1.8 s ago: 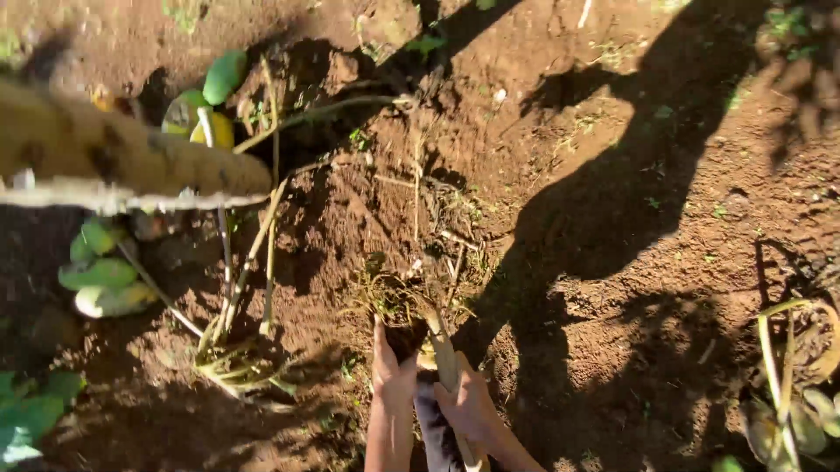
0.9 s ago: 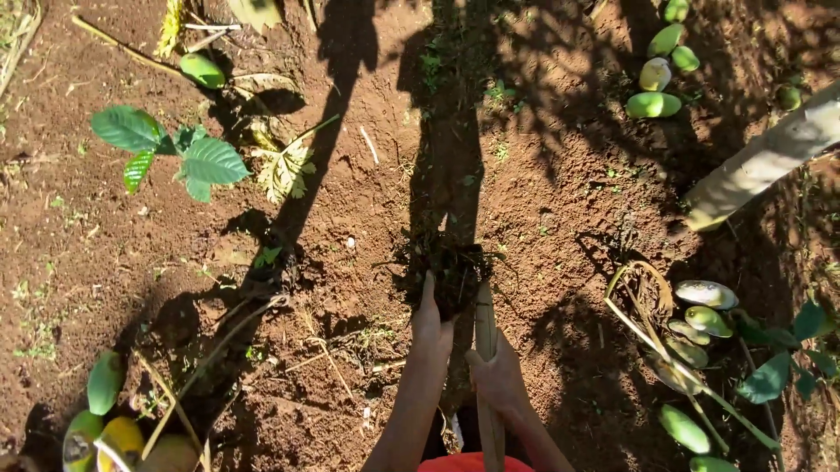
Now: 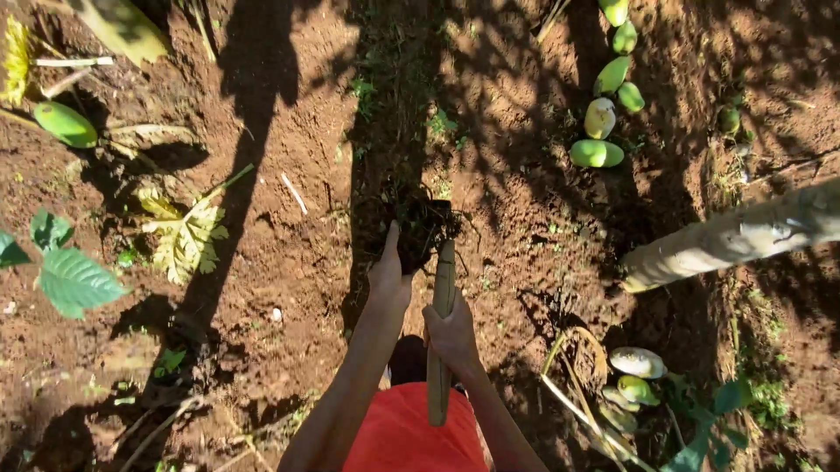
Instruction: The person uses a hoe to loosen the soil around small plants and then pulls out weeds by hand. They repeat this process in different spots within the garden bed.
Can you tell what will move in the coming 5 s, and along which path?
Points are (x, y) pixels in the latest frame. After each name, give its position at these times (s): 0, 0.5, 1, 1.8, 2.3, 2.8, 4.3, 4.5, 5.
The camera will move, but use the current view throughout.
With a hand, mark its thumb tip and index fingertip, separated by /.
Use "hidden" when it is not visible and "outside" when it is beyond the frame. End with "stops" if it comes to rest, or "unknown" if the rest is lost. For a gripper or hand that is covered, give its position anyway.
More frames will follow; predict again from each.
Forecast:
short hoe with wooden handle: (444, 288) (452, 118) outside outside outside outside outside outside outside
clump of weeds and soil: (423, 228) (423, 72) outside outside outside outside outside outside outside
left hand: (403, 225)/(403, 256) (411, 58)/(407, 99) outside outside outside outside outside outside outside
right hand: (428, 307)/(431, 300) (441, 140)/(444, 137) outside outside outside outside outside outside outside

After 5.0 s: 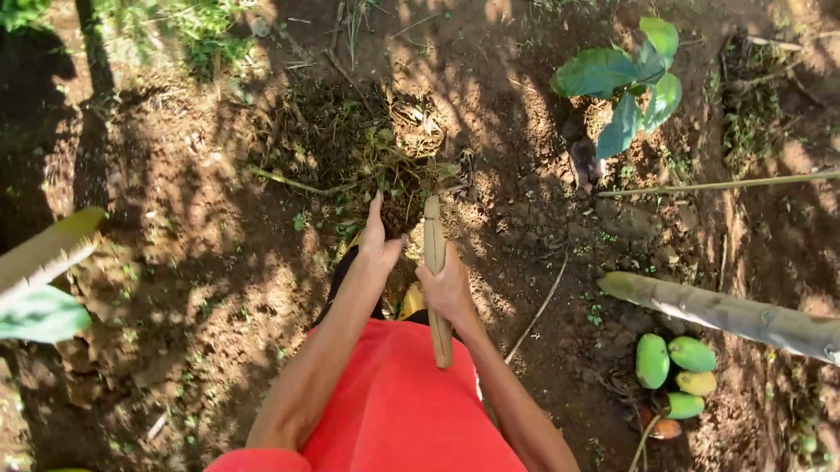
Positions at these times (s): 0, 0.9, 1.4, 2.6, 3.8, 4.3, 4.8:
short hoe with wooden handle: (433, 245) (420, 149) (410, 153) (432, 114) (414, 137) (432, 137) (437, 138)
left hand: (380, 188)/(391, 208) (373, 100)/(369, 105) (403, 78)/(373, 94) (387, 90)/(384, 64) (400, 96)/(415, 79) (405, 93)/(414, 73) (407, 98)/(407, 73)
right hand: (422, 275)/(427, 259) (397, 181)/(403, 169) (389, 178)/(395, 172) (406, 145)/(401, 127) (398, 166)/(388, 158) (409, 159)/(413, 145) (412, 151)/(419, 142)

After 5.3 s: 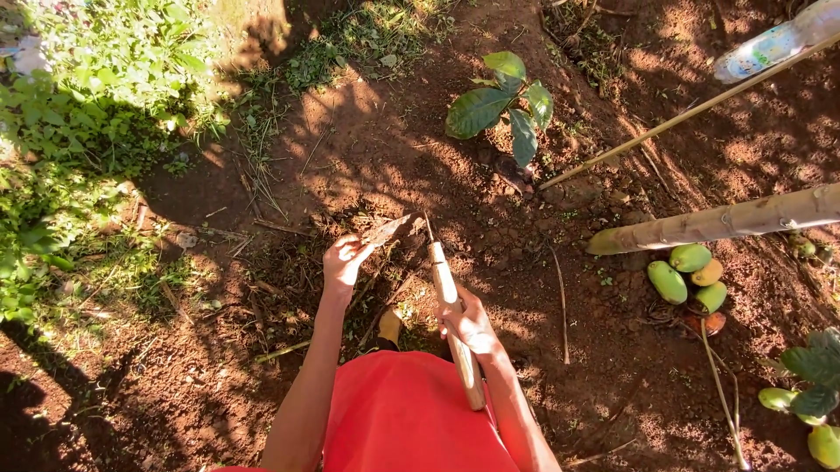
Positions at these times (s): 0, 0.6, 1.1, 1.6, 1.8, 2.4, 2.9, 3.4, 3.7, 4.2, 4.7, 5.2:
short hoe with wooden handle: (445, 282) (446, 293) (511, 336) (558, 379) (602, 408) outside outside outside outside outside outside outside
left hand: (372, 247)/(360, 236) (384, 245)/(375, 239) (436, 259)/(440, 252) (611, 323)/(596, 311) (638, 350)/(631, 342) (690, 444)/(688, 441) outside outside outside outside outside outside
right hand: (439, 310)/(437, 297) (435, 322)/(435, 310) (499, 351)/(502, 344) (558, 391)/(558, 380) (598, 424)/(594, 409) outside outside outside outside outside outside outside

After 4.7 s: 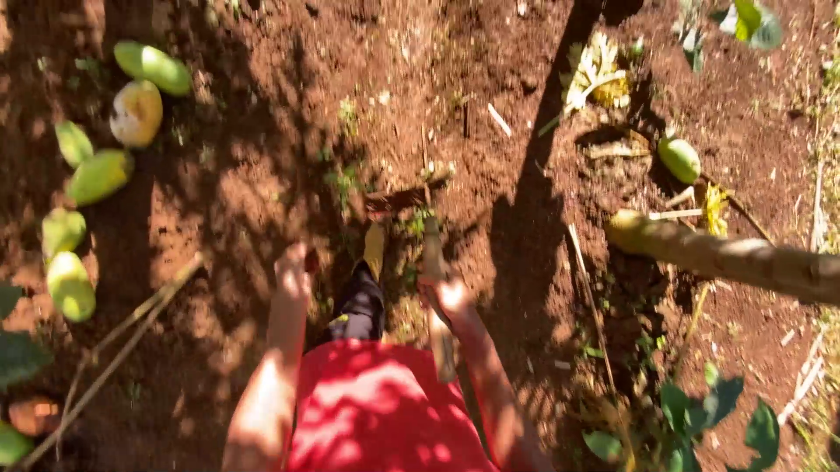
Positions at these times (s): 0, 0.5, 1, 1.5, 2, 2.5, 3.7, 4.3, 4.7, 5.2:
short hoe with wooden handle: (433, 262) (503, 134) (535, 37) outside outside outside outside outside outside outside
left hand: (294, 235)/(305, 240) (326, 130)/(330, 138) (361, 28)/(355, 39) outside outside outside outside outside outside outside
right hand: (424, 270)/(423, 267) (481, 143)/(477, 157) (524, 23)/(520, 37) outside outside outside outside outside outside outside

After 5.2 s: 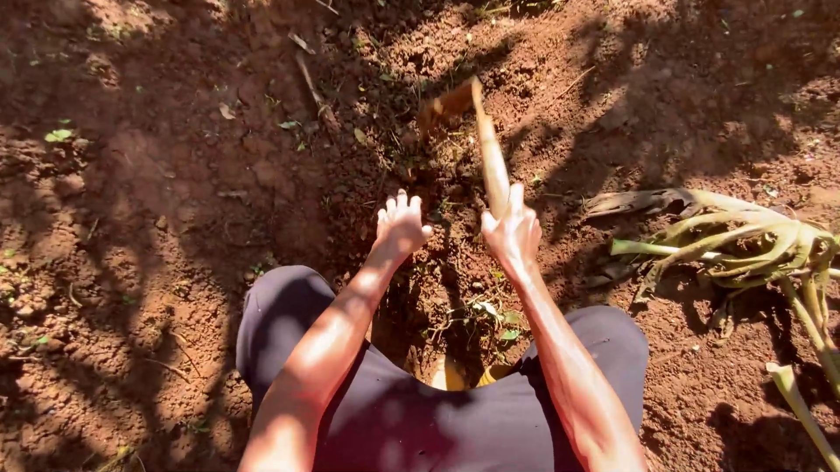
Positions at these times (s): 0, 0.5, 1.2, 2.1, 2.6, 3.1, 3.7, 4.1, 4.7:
short hoe with wooden handle: (492, 160) (481, 210) (504, 196) (475, 204) (520, 44) (444, 191) (482, 54) (454, 188) (470, 228)
left hand: (430, 222)/(415, 205) (433, 206)/(429, 197) (421, 223)/(419, 214) (399, 219)/(377, 193) (407, 213)/(391, 205) (371, 197)/(344, 188) (404, 212)/(387, 198) (391, 206)/(378, 193) (414, 165)/(405, 165)
right hand: (494, 207)/(508, 193) (470, 246)/(489, 229) (493, 242)/(507, 229) (481, 249)/(496, 233) (468, 124)/(485, 105) (459, 248)/(471, 232) (475, 157)/(496, 154) (456, 242)/(465, 229) (472, 291)/(486, 267)

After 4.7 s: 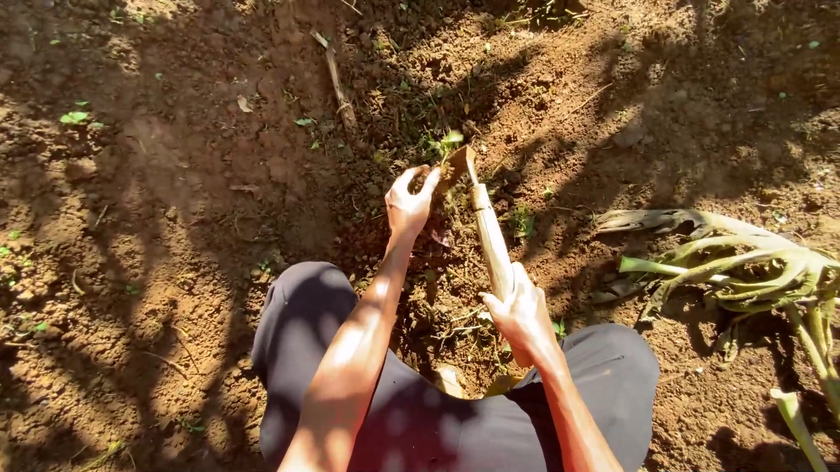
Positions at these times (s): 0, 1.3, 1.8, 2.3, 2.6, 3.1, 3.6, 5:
short hoe with wooden handle: (490, 233) (554, 100) (452, 188) (497, 210) (553, 181) (491, 263) (496, 240) (482, 251)
left hand: (435, 168)/(424, 167) (412, 204)/(409, 194) (398, 207)/(383, 194) (428, 220)/(417, 198) (428, 238)/(423, 215) (482, 205)/(482, 184) (467, 225)/(472, 218) (465, 278)/(467, 260)
right hand: (489, 298)/(503, 274) (501, 177)/(521, 152) (447, 231)/(464, 211) (490, 278)/(500, 266) (517, 236)/(524, 229) (455, 308)/(460, 303) (476, 262)/(488, 260) (470, 268)/(475, 267)

